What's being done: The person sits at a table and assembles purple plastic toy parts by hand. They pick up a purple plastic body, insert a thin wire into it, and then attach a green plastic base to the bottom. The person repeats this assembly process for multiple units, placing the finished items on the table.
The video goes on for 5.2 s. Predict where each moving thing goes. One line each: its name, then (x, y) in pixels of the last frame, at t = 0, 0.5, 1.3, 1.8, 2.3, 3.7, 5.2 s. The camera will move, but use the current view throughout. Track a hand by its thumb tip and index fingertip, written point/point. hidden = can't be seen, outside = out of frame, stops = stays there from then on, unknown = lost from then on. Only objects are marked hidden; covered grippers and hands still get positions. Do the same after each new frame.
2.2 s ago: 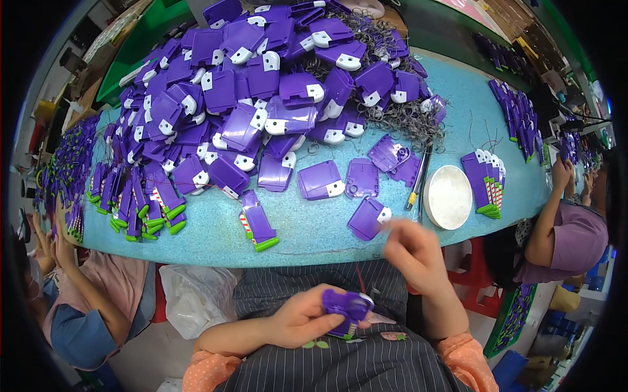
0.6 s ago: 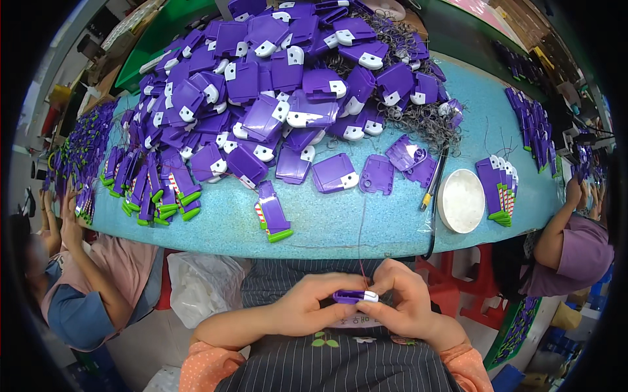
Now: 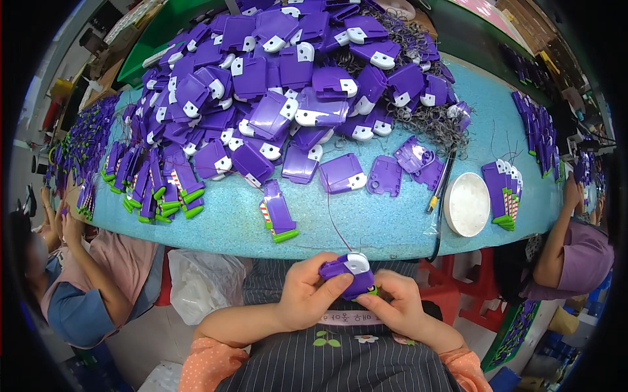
purple cover with white corner: (346, 270) (376, 283) (492, 175) stops
purple wing with green tip: (364, 288) (430, 251) (493, 202) (502, 208) stops
purple cover with white corner: (342, 173) (342, 173) (347, 180) (382, 254) (376, 251) (370, 216) (370, 216)
purple housing half: hidden hidden hidden (376, 254) (330, 238) hidden (335, 259)
purple wing with green tip: (279, 213) (279, 213) (279, 213) (279, 213) (279, 213) (358, 246) (337, 293)
left hand: (346, 278)/(348, 262) (370, 290)/(367, 273) (333, 196)/(335, 177) (359, 278)/(372, 250) (306, 251)/(311, 232) (274, 232)/(271, 227) (335, 273)/(345, 250)
right hand: (359, 301)/(362, 292) (370, 283)/(367, 270) (495, 182)/(506, 177) (375, 276)/(394, 226) (353, 267)/(386, 227) (364, 283)/(375, 249) (362, 254)/(365, 253)

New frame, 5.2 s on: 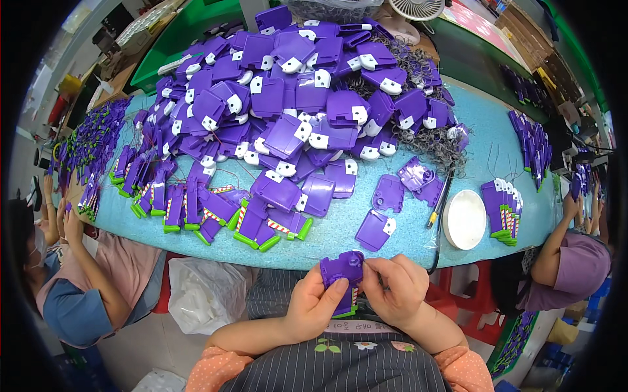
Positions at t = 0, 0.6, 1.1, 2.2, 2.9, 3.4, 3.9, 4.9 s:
purple housing half: (341, 269) (359, 288) (360, 274) (350, 284) (324, 268) (326, 259) (360, 208) (366, 269)
purple wing with green tip: (344, 301) (351, 290) (356, 281) (342, 310) (329, 298) (333, 288) (367, 253) (365, 302)
metal wire spring: hidden hidden hidden hidden (391, 229) (403, 216) (397, 225) (482, 232)
metal wire spring: hidden hidden hidden hidden (397, 218) hidden hidden (369, 204)
left hand: (341, 283)/(351, 262) (355, 297)/(363, 276) (355, 283)/(358, 262) (346, 297)/(359, 282) (326, 280)/(333, 261) (330, 272)/(336, 250) (359, 222)/(372, 208) (361, 288)/(376, 263)
right hand: (367, 265)/(370, 264) (369, 263)/(370, 264) (369, 276)/(363, 254) (448, 148)/(452, 145) (401, 242)/(404, 234) (408, 217)/(412, 213) (412, 219)/(407, 218) (489, 237)/(489, 241)

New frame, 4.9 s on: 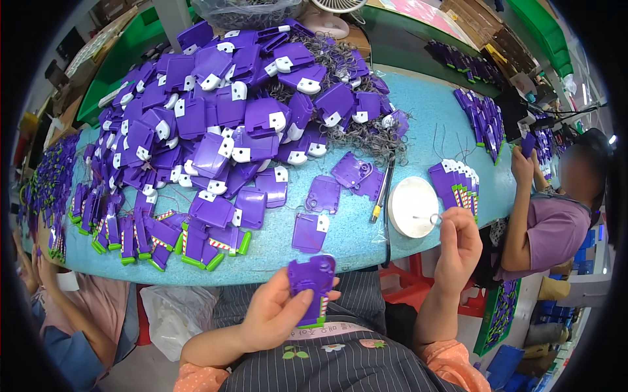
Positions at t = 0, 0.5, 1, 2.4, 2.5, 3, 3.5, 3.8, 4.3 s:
purple cover with white corner: (310, 232) (310, 232) (310, 232) (313, 301) (313, 304) (310, 300) (296, 288) (300, 285) (470, 191)
purple housing half: (311, 274) (329, 277) (333, 323) (306, 300) (306, 304) (310, 306) hidden hidden hidden
purple wing with green tip: (313, 309) (323, 309) (316, 342) (306, 331) (306, 334) (309, 319) (313, 303) (321, 303) (461, 215)
metal wire spring: (433, 219) (345, 275) (345, 325) hidden hidden hidden hidden hidden hidden
left hand: (309, 294)/(321, 267) (322, 297)/(336, 273) (323, 338)/(339, 325) (315, 316)/(317, 301) (313, 318)/(315, 303) (313, 308)/(318, 293) (297, 290)/(299, 277) (301, 290)/(300, 276) (266, 242)/(252, 211)
right hand: (442, 223)/(443, 227) (354, 275)/(354, 273) (349, 308)/(348, 298) (328, 296)/(331, 272) (327, 300)/(325, 288) (320, 310)/(332, 298) (324, 310)/(322, 303) (320, 298)/(322, 295) (469, 204)/(477, 195)

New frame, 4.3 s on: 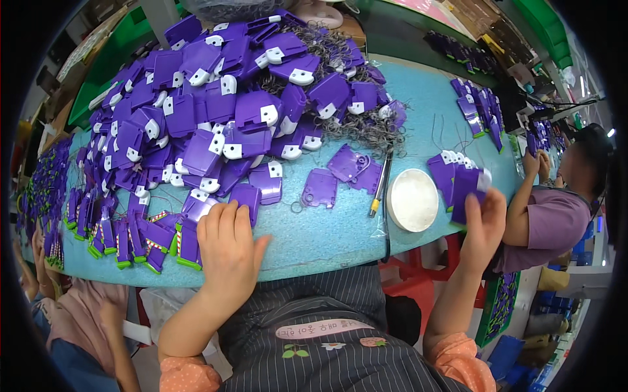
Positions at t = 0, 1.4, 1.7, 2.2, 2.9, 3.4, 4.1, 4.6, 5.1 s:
purple cover with white corner: (471, 183) (436, 171) stops
purple wing with green tip: (462, 209) (449, 197) stops
purple cover with white corner: (201, 206) (308, 278) (323, 222) stops
purple housing half: hidden (295, 267) (180, 250) (233, 240) (284, 281) (285, 280) (289, 286) (301, 294) (272, 277)
purple wing with green tip: (224, 238) (224, 238) (224, 238) (346, 261) (277, 316) (287, 313) (288, 310) (283, 308) (278, 307)
left hand: (261, 240)/(246, 208) (279, 283)/(277, 260) (177, 253)/(189, 244) (223, 247)/(236, 233) (284, 289)/(292, 275) (286, 296)/(293, 272) (294, 299)/(296, 280) (300, 305)/(298, 280) (277, 289)/(274, 271)
right hand: (470, 198)/(478, 188) (311, 285)/(313, 244) (278, 260)/(248, 234) (377, 290)/(370, 262) (308, 249)/(300, 235) (308, 272)/(308, 267) (307, 276)/(313, 274) (308, 282)/(314, 279) (293, 287)/(285, 262)

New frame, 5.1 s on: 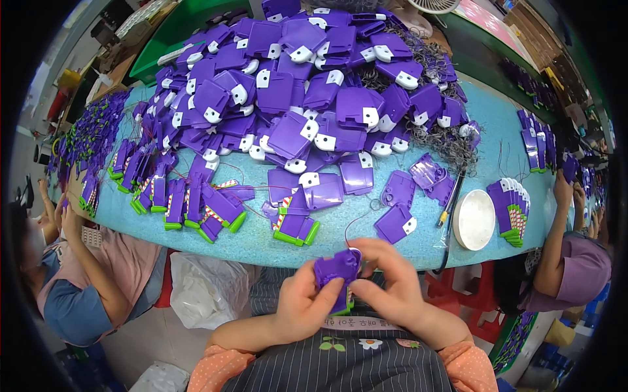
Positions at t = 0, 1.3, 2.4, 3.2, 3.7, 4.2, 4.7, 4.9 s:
metal wire spring: (375, 204) (470, 223) (407, 283) (364, 282) hidden hidden hidden hidden
purple cover with white corner: (395, 223) (395, 223) (395, 223) (404, 240) (365, 299) (370, 299) (373, 299) (370, 285)
purple housing half: (337, 268) (342, 270) (388, 282) (352, 289) (351, 296) (353, 295) (366, 304) hidden
purple wing with green tip: (341, 298) (350, 302) (381, 315) (351, 327) (357, 332) (361, 328) (376, 310) (382, 301)
left hand: (339, 280)/(339, 262) (342, 287)/(352, 263) (378, 302)/(395, 277) (349, 317)/(359, 288) (357, 325)/(368, 293) (360, 312)/(363, 294) (371, 307)/(377, 291) (365, 293)/(368, 274)
right hand: (356, 281)/(355, 255) (472, 232)/(475, 232) (414, 284)/(415, 281) (406, 247)/(417, 239) (371, 299)/(370, 281) (382, 293)/(382, 291) (376, 308)/(387, 295) (378, 300)/(389, 282)

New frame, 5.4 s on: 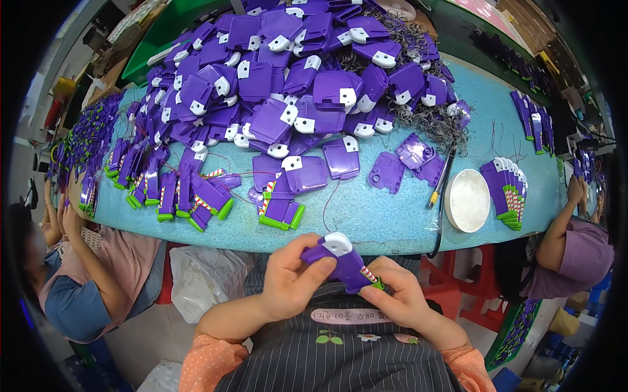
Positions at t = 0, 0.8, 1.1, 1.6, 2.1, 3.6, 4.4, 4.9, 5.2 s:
purple cover with white corner: (333, 256) (492, 172) stops
purple wing with green tip: (361, 276) (499, 195) (502, 201) stops
purple cover with white corner: (305, 173) (317, 171) (384, 279) (347, 254) (360, 215) stops
purple housing half: hidden hidden (378, 286) (339, 251) (247, 217) (325, 252) (330, 259) (337, 270) (335, 266)
purple wing with green tip: (278, 202) (278, 202) (278, 202) (278, 202) (283, 208) (323, 286) (322, 276) (328, 289) (332, 297)
left hand: (340, 265)/(345, 253) (295, 197)/(303, 174) (360, 274)/(380, 264) (327, 266)/(333, 230) (243, 217)/(252, 206) (320, 262)/(333, 242) (333, 273)/(333, 249) (339, 283)/(340, 259) (334, 279)/(344, 262)
right hand: (361, 292)/(363, 283) (498, 183)/(509, 178) (426, 283)/(420, 219) (343, 278)/(358, 226) (295, 213)/(297, 182) (353, 253)/(355, 240) (355, 249)/(363, 243) (362, 256)/(368, 258) (356, 256)/(362, 250)

